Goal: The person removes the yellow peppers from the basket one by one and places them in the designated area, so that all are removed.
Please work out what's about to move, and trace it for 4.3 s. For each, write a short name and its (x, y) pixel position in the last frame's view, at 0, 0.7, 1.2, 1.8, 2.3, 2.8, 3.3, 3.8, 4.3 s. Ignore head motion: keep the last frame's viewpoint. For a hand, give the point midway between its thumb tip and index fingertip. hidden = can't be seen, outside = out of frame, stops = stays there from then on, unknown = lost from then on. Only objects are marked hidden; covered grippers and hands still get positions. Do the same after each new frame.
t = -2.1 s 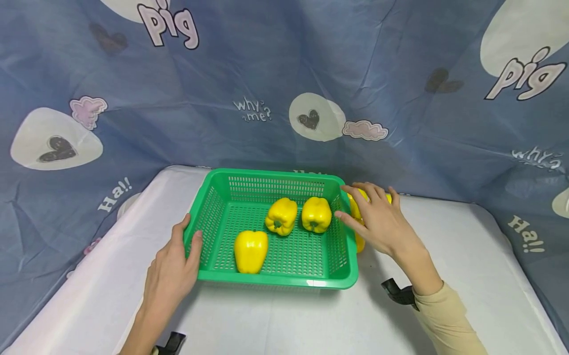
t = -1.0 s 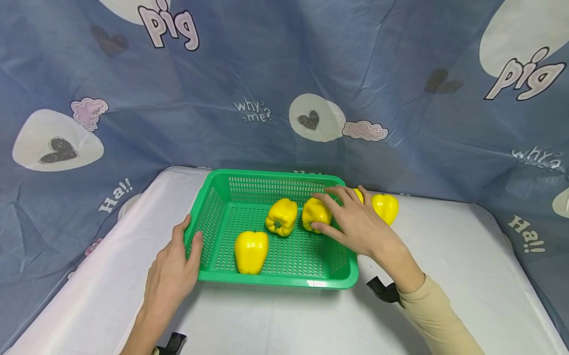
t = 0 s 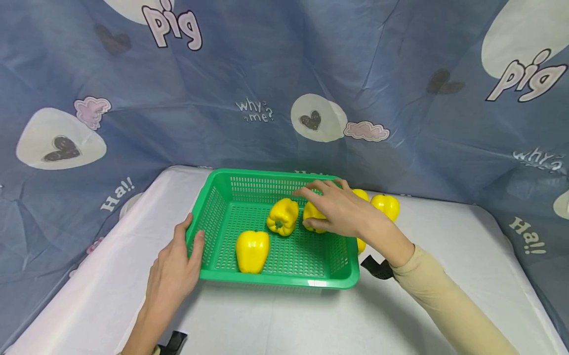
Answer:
yellow bell pepper: (283, 217) (283, 217) (283, 217) (282, 218) (282, 219) (281, 219) (285, 214) (300, 207) (326, 203)
right hand: (292, 209) (282, 209) (276, 209) (277, 216) (276, 219) (275, 218) (279, 215) (295, 208) (321, 203)

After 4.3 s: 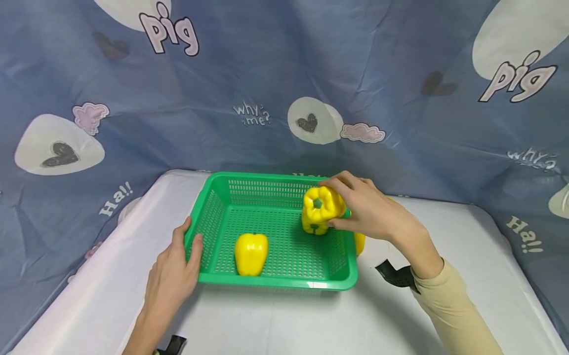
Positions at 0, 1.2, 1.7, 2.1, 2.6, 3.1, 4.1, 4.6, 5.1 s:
yellow bell pepper: (323, 204) (362, 208) (374, 218) (378, 221) (387, 225) (391, 235) (383, 242) stops
right hand: (318, 205) (355, 202) (367, 210) (371, 214) (381, 218) (384, 225) (378, 232) stops

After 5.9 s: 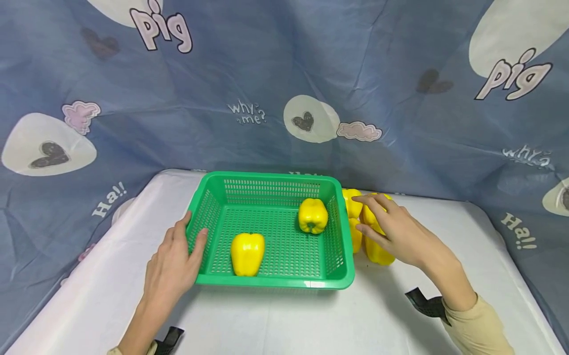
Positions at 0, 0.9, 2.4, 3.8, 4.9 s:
right hand: (349, 214) (319, 211) (305, 215) (300, 217) (297, 225)

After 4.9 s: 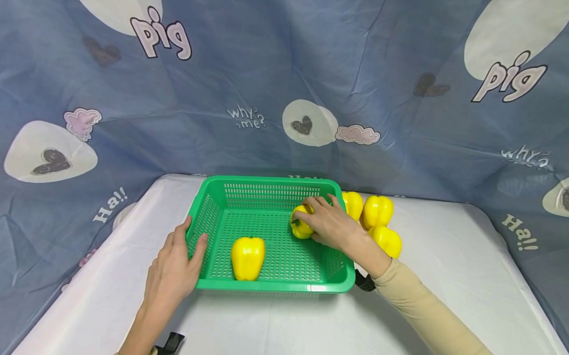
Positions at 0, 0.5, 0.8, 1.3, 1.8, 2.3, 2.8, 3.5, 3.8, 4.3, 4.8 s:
yellow bell pepper: (305, 222) (303, 220) (305, 221) (318, 214) (328, 213) (352, 211) (368, 212) (399, 210) (409, 211) (413, 216) (408, 219)
right hand: (297, 228) (295, 222) (299, 217) (310, 213) (321, 210) (346, 207) (362, 207) (394, 204) (404, 204) (409, 208) (405, 211)

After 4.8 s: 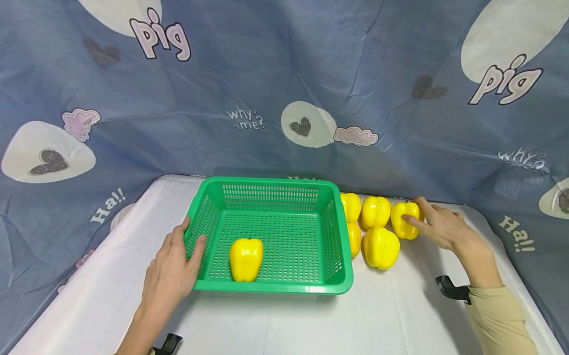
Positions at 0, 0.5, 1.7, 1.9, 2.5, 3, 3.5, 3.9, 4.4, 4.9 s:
right hand: (403, 213) (401, 211) (393, 200) (387, 199) (358, 206) (321, 222) (294, 236) (270, 244) (248, 250) (246, 248)

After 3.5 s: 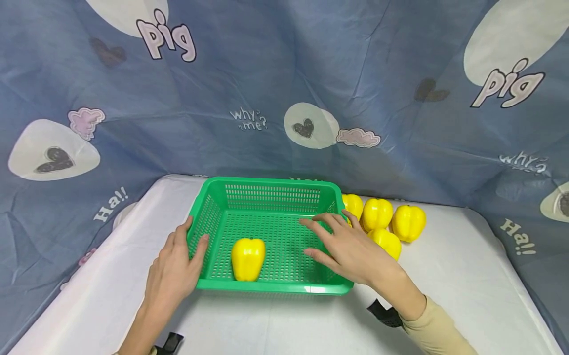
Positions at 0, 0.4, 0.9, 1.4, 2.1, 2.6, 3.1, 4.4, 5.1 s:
yellow bell pepper: (248, 259) (248, 259) (248, 259) (248, 259) (250, 260) (251, 256) (259, 253) (304, 228) (349, 220)
right hand: (296, 236) (272, 244) (250, 250) (248, 247) (252, 260) (247, 257) (250, 254) (299, 223) (347, 215)

